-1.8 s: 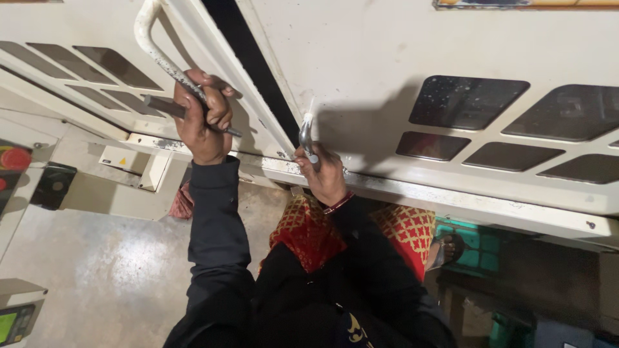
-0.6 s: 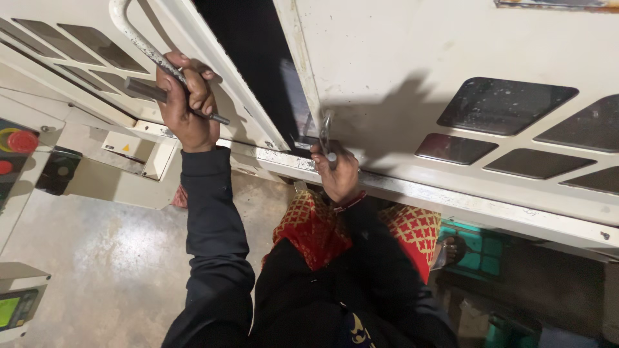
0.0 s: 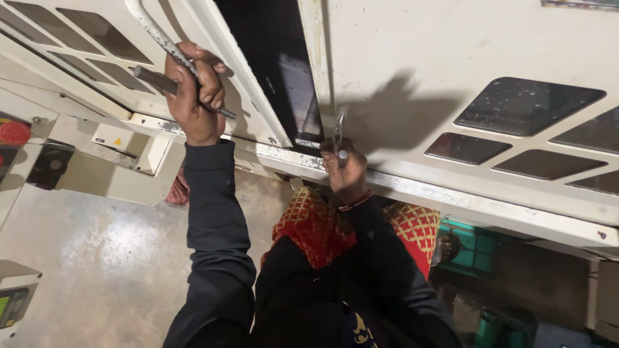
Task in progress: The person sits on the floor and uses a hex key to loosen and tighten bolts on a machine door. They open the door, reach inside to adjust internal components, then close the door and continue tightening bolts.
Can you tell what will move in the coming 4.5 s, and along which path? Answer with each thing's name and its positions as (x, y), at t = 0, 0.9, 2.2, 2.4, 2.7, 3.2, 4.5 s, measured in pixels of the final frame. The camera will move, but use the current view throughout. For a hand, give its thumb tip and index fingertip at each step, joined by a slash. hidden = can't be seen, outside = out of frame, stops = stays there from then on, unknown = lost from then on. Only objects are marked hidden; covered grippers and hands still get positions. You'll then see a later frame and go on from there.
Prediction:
white sliding machine door with windows: (121, 58) (106, 72) (122, 84) (121, 86) (121, 87) (121, 87) (126, 91)
white sliding machine door with windows: (469, 97) (477, 93) (456, 87) (455, 88) (452, 87) (448, 89) (445, 96)
long stepped metal shaft: (182, 92) (145, 78) (116, 70) (118, 71) (118, 70) (120, 70) (127, 71)
metal shaft with bright flat end: (339, 155) (355, 156) (380, 159) (379, 159) (381, 158) stops
left hand: (171, 67)/(200, 59) (136, 52)/(165, 44) (94, 49)/(101, 50) (100, 48)/(101, 51) (108, 48)/(105, 50) (106, 50)/(106, 49) (114, 49)/(114, 54)
right hand: (326, 150)/(326, 145) (342, 147)/(341, 145) (362, 146)/(366, 142) (362, 146)/(366, 141) (364, 146)/(367, 141) (365, 146)/(368, 141) (368, 149)/(371, 142)

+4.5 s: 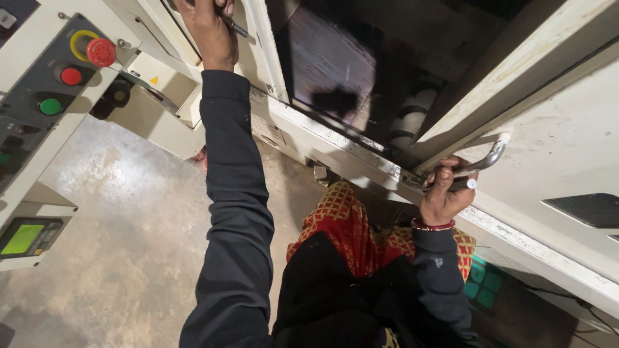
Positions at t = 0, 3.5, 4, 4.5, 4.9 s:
white sliding machine door with windows: (203, 34) (202, 39) (201, 38) (200, 36) (215, 5)
white sliding machine door with windows: (556, 140) (546, 150) (550, 152) (551, 151) (563, 152)
long stepped metal shaft: (211, 12) (218, 22) (214, 22) (209, 22) (354, 137)
left hand: outside outside/(204, 2) unknown

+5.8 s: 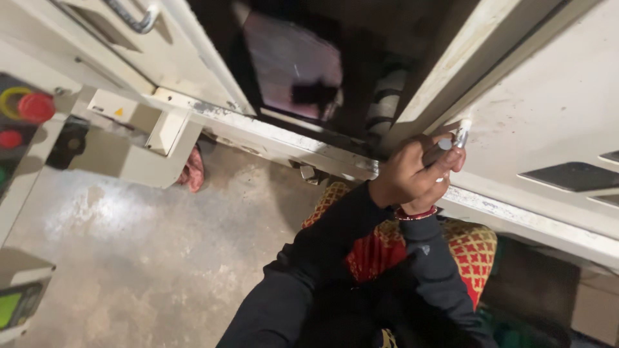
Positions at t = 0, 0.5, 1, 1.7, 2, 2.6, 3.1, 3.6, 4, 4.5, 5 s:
white sliding machine door with windows: (534, 114) (536, 109) (545, 107) (541, 111) (539, 109) (537, 109) (536, 109) (534, 110) stops
long stepped metal shaft: (431, 155) (423, 145) (419, 142) (413, 147) (410, 145) (412, 147) (413, 147) (415, 149) stops
metal shaft with bright flat end: (436, 180) (426, 172) (421, 171) (436, 170) (435, 170) (435, 170) (435, 170) (437, 172) stops
left hand: (443, 169)/(466, 148) (449, 145)/(444, 159) (445, 145)/(439, 159) (438, 144)/(440, 160) (440, 145)/(443, 158) (441, 145)/(444, 159) (443, 146)/(442, 163) (443, 147)/(444, 164) stops
right hand: (412, 157)/(421, 147) (419, 156)/(418, 144) (409, 157)/(425, 140) (425, 163)/(436, 133) (419, 166)/(446, 136) (421, 167)/(424, 153) (419, 168)/(434, 138) (423, 168)/(432, 145) (423, 169)/(424, 160) stops

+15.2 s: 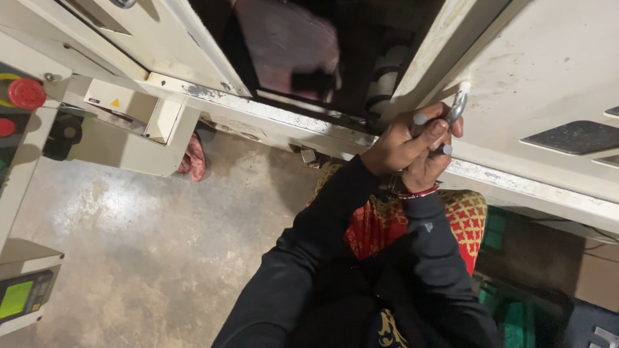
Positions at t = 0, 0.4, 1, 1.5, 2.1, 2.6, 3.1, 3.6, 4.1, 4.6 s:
white sliding machine door with windows: (135, 35) (135, 35) (135, 35) (128, 22) (135, 35) (140, 25) (139, 28) stops
white sliding machine door with windows: (530, 89) (531, 86) (527, 75) (554, 83) (540, 92) (530, 96) (527, 93) (530, 91) stops
long stepped metal shaft: (416, 129) (403, 130) (113, 7) (122, 0) (126, 15) (111, 28) (118, 27) (121, 26) stops
metal shaft with bright flat end: (440, 151) (442, 149) (434, 143) (450, 143) (451, 151) (423, 155) (425, 153) stops
left hand: (445, 126)/(456, 134) (429, 128)/(448, 124) outside outside outside/(140, 7) outside outside outside outside outside
right hand: (426, 142)/(424, 134) (425, 140)/(427, 125) (417, 131)/(415, 124) (437, 129)/(436, 128) (438, 137)/(437, 129) (410, 141)/(412, 132) (411, 136)/(414, 127) stops

